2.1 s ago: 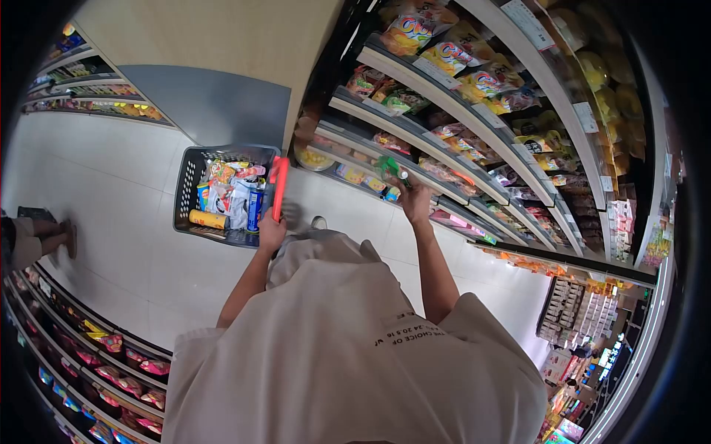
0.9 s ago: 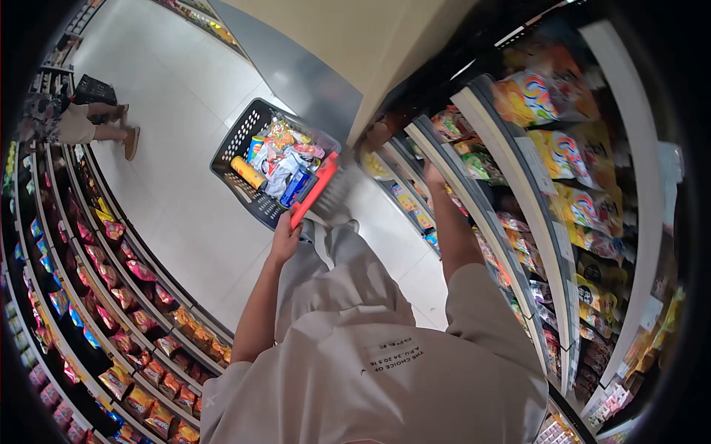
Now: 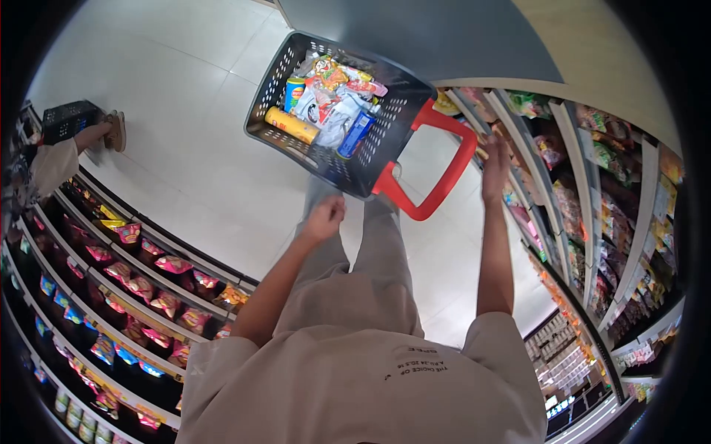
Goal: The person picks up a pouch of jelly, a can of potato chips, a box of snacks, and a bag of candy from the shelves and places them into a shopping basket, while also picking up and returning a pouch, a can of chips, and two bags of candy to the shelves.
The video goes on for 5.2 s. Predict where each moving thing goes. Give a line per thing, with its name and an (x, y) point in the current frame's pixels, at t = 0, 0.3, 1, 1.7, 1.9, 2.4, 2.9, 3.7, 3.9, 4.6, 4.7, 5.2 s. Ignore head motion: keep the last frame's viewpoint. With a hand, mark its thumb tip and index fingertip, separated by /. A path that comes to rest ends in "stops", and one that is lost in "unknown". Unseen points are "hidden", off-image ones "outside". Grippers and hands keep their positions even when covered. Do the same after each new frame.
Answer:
black shopping basket with red handle: (337, 114) (338, 111) (340, 110) (323, 94) stops
orange Cici jelly pouch: (319, 102) (319, 102) (320, 92) (428, 284) (479, 350) (526, 367) (573, 322) (643, 295) (645, 299) (647, 279) (646, 290) (646, 290)
left hand: (344, 212)/(343, 203) (314, 146)/(313, 140) (324, 100)/(324, 101) (416, 309)/(416, 322) (466, 370)/(459, 376) (516, 376)/(519, 359) (562, 325)/(572, 308) (587, 279)/(586, 271) (577, 289)/(576, 280) (526, 339)/(528, 329) (515, 340)/(516, 329) (390, 346)/(379, 329)
right hand: (490, 140)/(493, 132) (448, 158)/(466, 147) (446, 157)/(460, 149) (502, 272)/(491, 222) (507, 341)/(517, 313) (535, 375)/(536, 368) (575, 334)/(578, 329) (639, 303)/(644, 300) (641, 306)/(647, 303) (645, 284)/(646, 283) (641, 297)/(645, 303) (468, 280)/(467, 276)

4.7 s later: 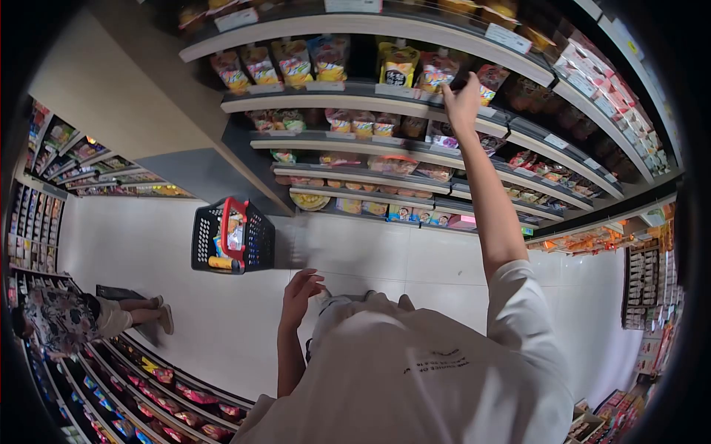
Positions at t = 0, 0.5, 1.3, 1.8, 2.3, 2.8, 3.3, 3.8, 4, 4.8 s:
gold jelly pouch with cartoon face: (229, 223) (229, 223) (229, 223) (229, 223) (218, 228) (151, 274) (166, 310) (199, 247) (224, 177) (248, 125)
left hand: (314, 279)/(317, 272) (222, 325)/(220, 319) (181, 290)/(184, 290) (232, 233)/(234, 234) (226, 235)/(226, 235) (158, 282)/(157, 275) (174, 321)/(175, 296) (205, 261)/(207, 243) (201, 234)/(200, 223) (198, 232)/(198, 230)
right hand: (447, 80)/(467, 70) (344, 290)/(343, 288) (228, 215)/(236, 204) (228, 215)/(232, 208) (226, 214)/(228, 209) (231, 210)/(243, 201) (175, 305)/(182, 304) (203, 251)/(212, 243) (240, 181)/(241, 171) (259, 128)/(256, 120)

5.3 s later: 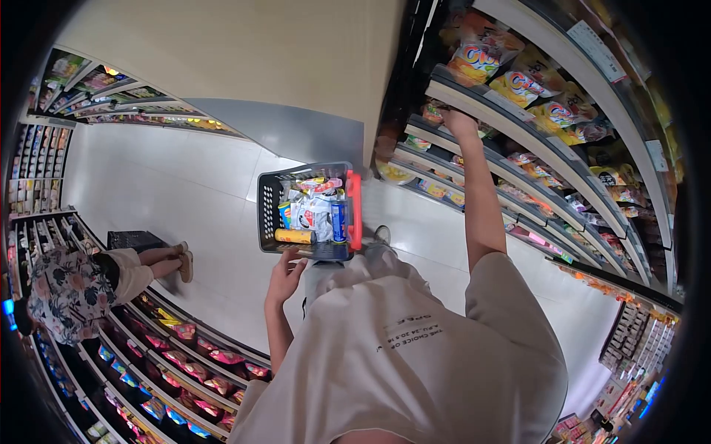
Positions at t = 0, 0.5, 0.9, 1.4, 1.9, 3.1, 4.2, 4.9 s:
gold jelly pouch with cartoon face: (435, 112) hidden hidden hidden hidden hidden (489, 153) hidden
yellow jelly pouch: hidden hidden hidden hidden hidden (300, 200) (520, 333) (636, 252)
left hand: (304, 260)/(298, 250) (256, 242)/(256, 236) (295, 220)/(296, 216) (323, 184)/(314, 176) (324, 194)/(315, 187) (301, 199)/(295, 194) (351, 222)/(347, 222) (342, 212)/(339, 213)
right hand: (439, 108)/(447, 93) (361, 194)/(382, 180) (356, 212)/(364, 207) (358, 213)/(365, 211) (354, 211)/(363, 208) (338, 211)/(344, 208) (521, 329)/(528, 316) (635, 240)/(640, 257)

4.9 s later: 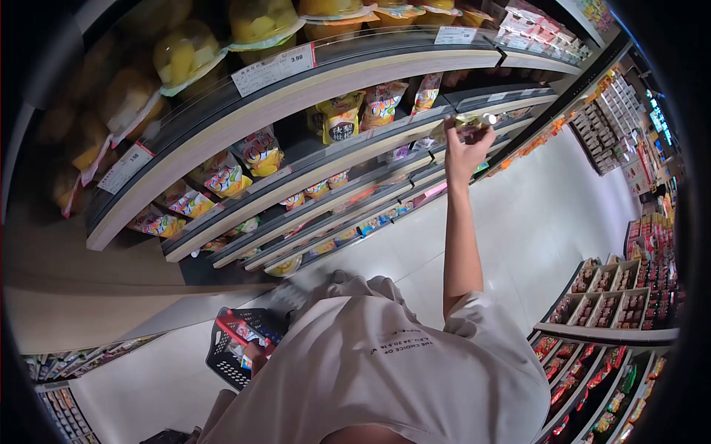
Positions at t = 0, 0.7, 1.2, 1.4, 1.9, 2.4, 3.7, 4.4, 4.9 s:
black shopping basket with red handle: (247, 346) (265, 326) (284, 319) (289, 318) (294, 313) (291, 317) (259, 325) (266, 321) (267, 312)
yellow jelly pouch: (464, 125) (445, 87) (429, 84) (425, 86) (416, 86) (408, 98) hidden hidden hidden
left hand: (256, 339)/(257, 341) (286, 331)/(284, 330) (310, 322)/(310, 322) (316, 315)/(317, 315) (325, 310)/(325, 312) (322, 309)/(324, 311) (291, 385)/(295, 386) (286, 371)/(289, 372) (309, 321)/(303, 317)
right hand: (446, 121)/(478, 120) (432, 87)/(459, 76) (414, 88)/(439, 76) (410, 93)/(433, 81) (401, 94)/(421, 90) (396, 102)/(416, 95) (299, 290)/(302, 276) (294, 291)/(302, 287) (294, 290)/(297, 285)

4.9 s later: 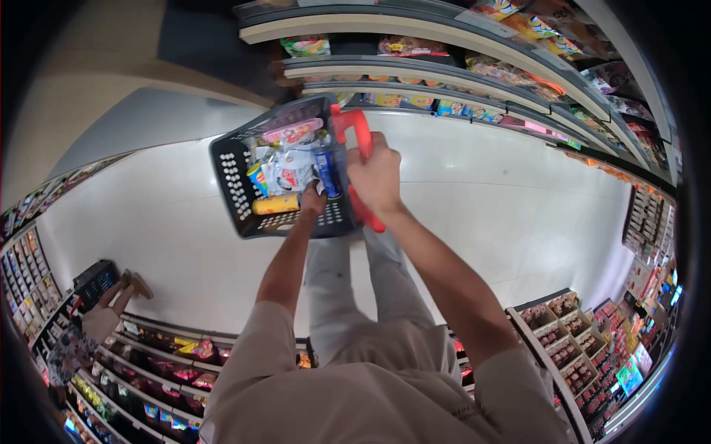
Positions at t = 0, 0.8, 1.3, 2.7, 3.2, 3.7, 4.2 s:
black shopping basket with red handle: (284, 169) (240, 187) (204, 216) (102, 221) (49, 272) (65, 219) (81, 199)
dark blue Lay's chip can: (327, 173) (311, 183) (204, 251) (62, 305) (49, 264) hidden (20, 158)
left hand: (323, 190)/(317, 180) (316, 184)/(308, 174) (210, 272)/(216, 264) (71, 313)/(68, 297) (57, 281)/(54, 268) (66, 227)/(66, 223) (78, 216)/(82, 215)
right hand: (358, 148)/(364, 139) (319, 154)/(330, 142) (276, 152)/(289, 144) (125, 195)/(134, 183) (47, 250)/(51, 234) unknown

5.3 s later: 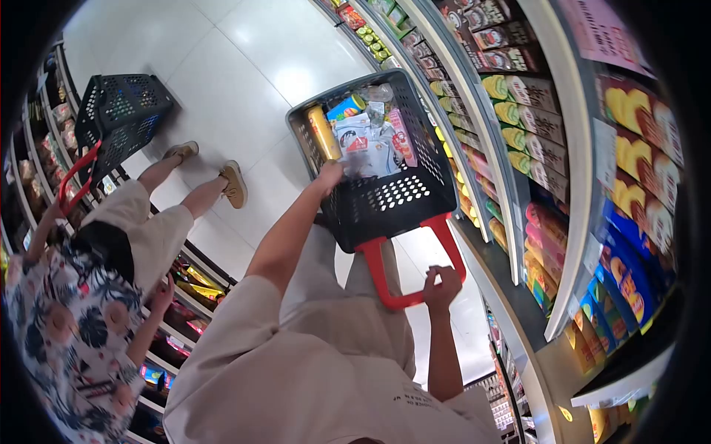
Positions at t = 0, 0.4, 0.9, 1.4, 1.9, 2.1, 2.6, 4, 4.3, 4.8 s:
black shopping basket with red handle: (372, 158) (375, 145) (378, 146) (364, 138) (364, 138) (364, 138) (364, 138) (374, 150) (378, 143) (383, 136)
yellow Lay's chip can: (323, 133) (317, 142) (341, 130) (436, 164) (455, 243) (463, 255) (565, 386) hidden hidden hidden
left hand: (346, 164)/(345, 163) (342, 153)/(335, 161) (354, 157)/(342, 157) (398, 277)/(402, 212) (390, 389)/(427, 355) (408, 373)/(454, 347) (458, 331)/(474, 301) (343, 261)/(340, 228) (333, 178)/(335, 167) (399, 136)/(396, 133)
right hand: (433, 270)/(431, 270) (444, 260)/(440, 258) (441, 251)/(443, 248) (500, 274)/(528, 247) (534, 387)/(587, 346) (520, 403)/(568, 371) (558, 399)/(566, 420) (464, 239)/(478, 238) (463, 247)/(477, 241) (459, 245)/(477, 238)

